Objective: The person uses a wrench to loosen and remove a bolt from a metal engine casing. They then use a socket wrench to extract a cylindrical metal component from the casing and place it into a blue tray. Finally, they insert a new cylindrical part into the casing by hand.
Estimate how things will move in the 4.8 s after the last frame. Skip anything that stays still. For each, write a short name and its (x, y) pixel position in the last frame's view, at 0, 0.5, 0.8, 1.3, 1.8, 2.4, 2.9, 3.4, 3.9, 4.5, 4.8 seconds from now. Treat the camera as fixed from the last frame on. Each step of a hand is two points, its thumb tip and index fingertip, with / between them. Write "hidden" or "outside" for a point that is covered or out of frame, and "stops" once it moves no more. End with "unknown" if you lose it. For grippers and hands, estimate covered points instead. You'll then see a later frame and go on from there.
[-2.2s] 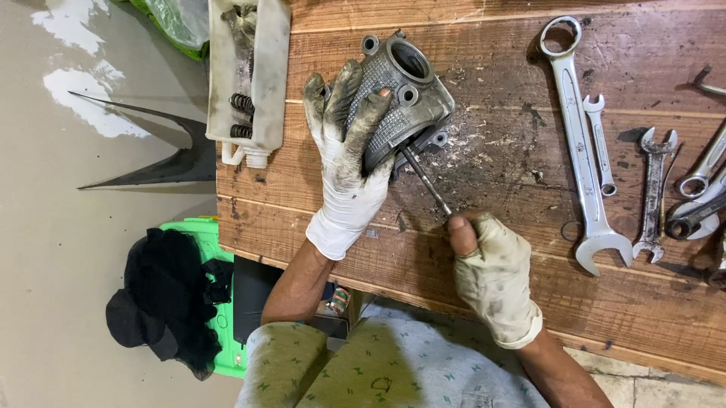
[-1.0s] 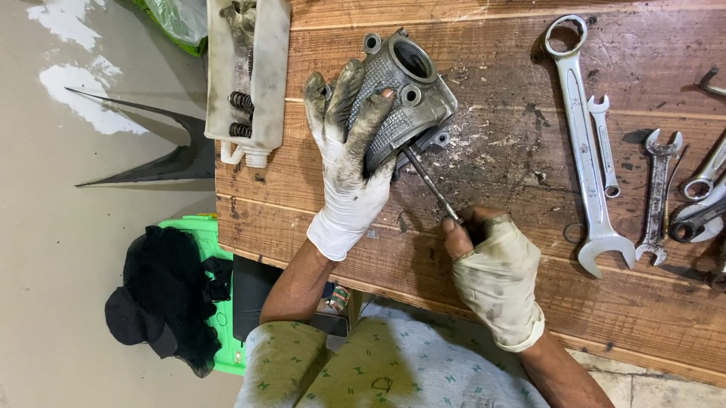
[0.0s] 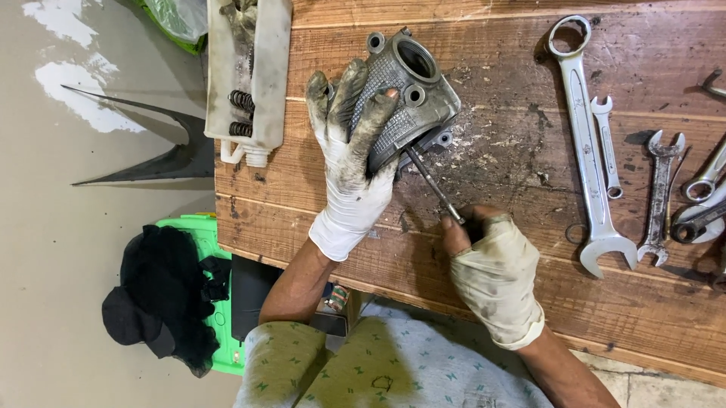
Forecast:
right hand: (451, 222)/(471, 212) (450, 222)/(476, 211) (462, 197)/(446, 241) (463, 197)/(448, 238) (461, 198)/(450, 238) (454, 219)/(456, 213) (463, 204)/(473, 241) (458, 209)/(459, 227) (460, 202)/(466, 244) (460, 199)/(453, 239) (450, 216)/(463, 212)

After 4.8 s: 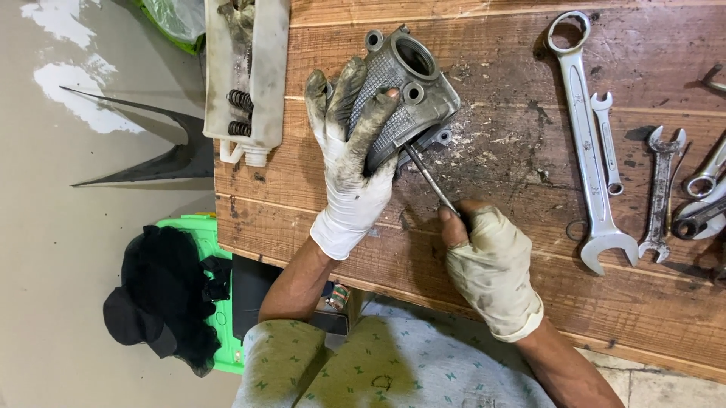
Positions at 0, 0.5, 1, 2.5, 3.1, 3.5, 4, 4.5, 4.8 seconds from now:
grey metal engine casing: (402, 95) (401, 96) (402, 97) (401, 107) (399, 106) (398, 105) (407, 104) (443, 85) (443, 81)
long steel bolt: (432, 180) (432, 180) (427, 175) (423, 183) (423, 184) (421, 182) (409, 188) (404, 180) (399, 178)
left hand: (400, 139)/(391, 99) (406, 148)/(389, 97) (409, 140)/(388, 93) (404, 162)/(392, 96) (399, 159)/(390, 97) (400, 158)/(388, 96) (396, 148)/(402, 98) (396, 111)/(454, 92) (387, 99)/(448, 75)
right hand: (450, 215)/(462, 210) (450, 213)/(458, 207) (449, 206)/(444, 186) (441, 216)/(430, 192) (442, 217)/(431, 200) (435, 217)/(427, 192) (421, 224)/(412, 219) (389, 210)/(394, 204) (413, 232)/(394, 214)

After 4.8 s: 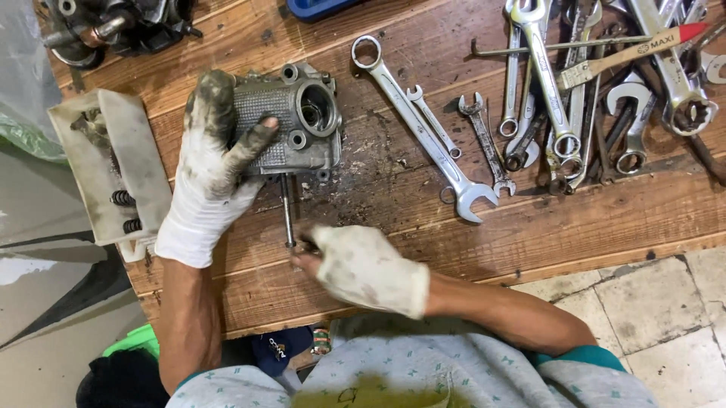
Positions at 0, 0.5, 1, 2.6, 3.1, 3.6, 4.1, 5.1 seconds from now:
small combination wrench: (434, 122) (434, 122) (430, 106) hidden (248, 251) (252, 256) (241, 259) (246, 267)
worn double open-end wrench: (487, 144) (487, 144) (487, 144) (487, 144) (487, 144) (487, 144) (487, 144) (501, 148)
left hand: (246, 152)/(271, 120) (245, 213)/(190, 190) (274, 251)/(233, 233) (276, 252)/(260, 233) (255, 257)/(265, 243) (248, 263)/(258, 250) (232, 267)/(251, 252) (238, 277)/(250, 261)
right hand: (315, 254)/(294, 245) (472, 135)/(463, 150) (457, 131)/(468, 140) (246, 259)/(242, 255) (437, 195)/(435, 151) (526, 165)/(528, 142) (462, 189)/(491, 173) (499, 156)/(519, 159)

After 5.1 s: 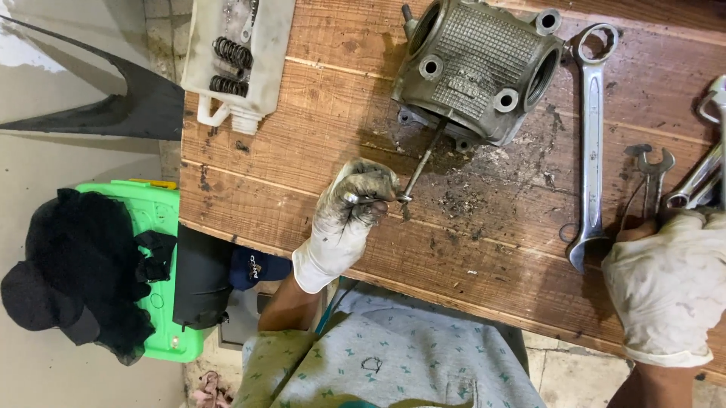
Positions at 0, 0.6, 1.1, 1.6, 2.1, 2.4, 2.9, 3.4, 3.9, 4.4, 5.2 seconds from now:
small combination wrench: (377, 198) (380, 196) (387, 197) (390, 197) (391, 198) (390, 198) (392, 198) (394, 198) (391, 202) (389, 200) (385, 207)
worn double open-end wrench: (651, 210) (571, 214) (448, 182) (449, 173) (450, 177) (452, 174) (448, 174) (515, 128) (429, 197) (468, 144) (438, 176)
left hand: (377, 208)/(388, 195) (372, 205)/(383, 192) (386, 204)/(394, 198) (389, 202)/(401, 191) (388, 206)/(395, 193) (389, 206)/(397, 193) (390, 206)/(399, 196) (392, 204)/(401, 196) (379, 203)/(394, 194) (387, 206)/(397, 194) (391, 211)/(395, 200)
right hand: (647, 216)/(670, 230) (579, 211)/(580, 207) (468, 208)/(453, 173) (474, 193)/(456, 163) (474, 200)/(453, 165) (477, 196)/(459, 166) (472, 198)/(457, 168) (528, 145)/(521, 142) (462, 222)/(444, 198) (496, 168)/(478, 163) (464, 211)/(459, 196)

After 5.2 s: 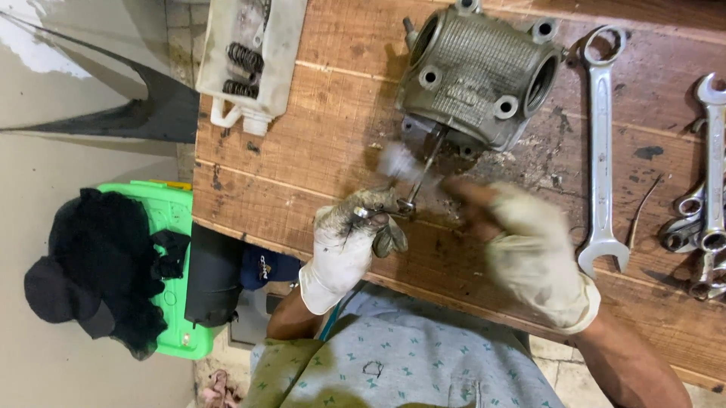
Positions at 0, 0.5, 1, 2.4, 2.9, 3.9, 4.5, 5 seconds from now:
long steel bolt: (424, 172) (424, 172) (424, 172) (424, 172) (446, 196) (445, 187) (450, 238) (464, 250)
small combination wrench: (383, 211) (387, 220) (380, 219) (418, 199) (622, 161) (617, 169) stops
worn double open-end wrench: (437, 181) (417, 204) (552, 189) (557, 171) stops
cylindrical steel camshaft: hidden hidden hidden hidden hidden (451, 139) (443, 163) (436, 181)
left hand: (391, 215)/(395, 204) (383, 223)/(397, 209) (374, 228)/(387, 214) (411, 219)/(410, 178) (438, 200)/(444, 193) (454, 207)/(451, 208) (427, 232)/(442, 223) (408, 189)/(413, 161)
right hand: (463, 216)/(457, 201) (457, 216)/(440, 202) (573, 216)/(572, 183) (431, 214)/(429, 207) (614, 197)/(633, 195) (436, 227)/(432, 235) (452, 280)/(440, 268) (474, 284)/(472, 269)

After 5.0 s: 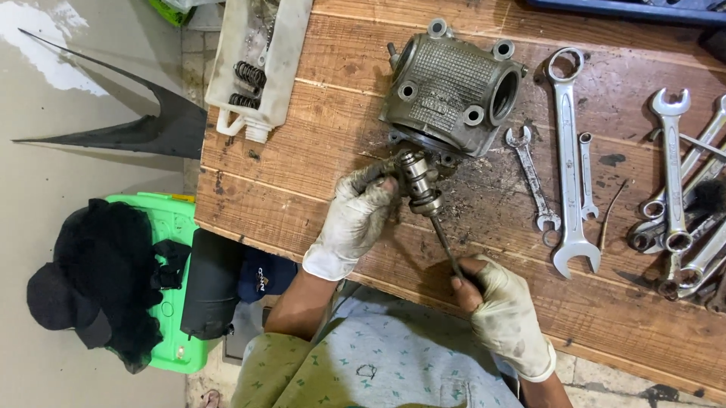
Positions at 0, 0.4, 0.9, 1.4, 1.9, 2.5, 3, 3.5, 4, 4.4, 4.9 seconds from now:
long steel bolt: (447, 249) (451, 233) (453, 232) (455, 236) (450, 235) (451, 238) (445, 236) stops
cylindrical steel camshaft: (419, 182) (399, 181) (390, 181) (388, 183) (384, 182) stops
left hand: (391, 187)/(396, 162) (389, 178)/(399, 156) (378, 183)/(386, 163) (379, 186)/(385, 165) (372, 184)/(380, 163) (375, 183)/(383, 163) (374, 182)/(382, 163) (371, 180)/(380, 163) stops
right hand: (457, 281)/(455, 267) (484, 255)/(480, 246) (492, 246)/(488, 280) (479, 254)/(476, 246) (487, 251)/(480, 266) (477, 254)/(489, 247) (483, 254)/(480, 256) (485, 253)/(478, 250) (487, 254)/(483, 248) (487, 254)/(482, 241) (481, 254)/(480, 245)

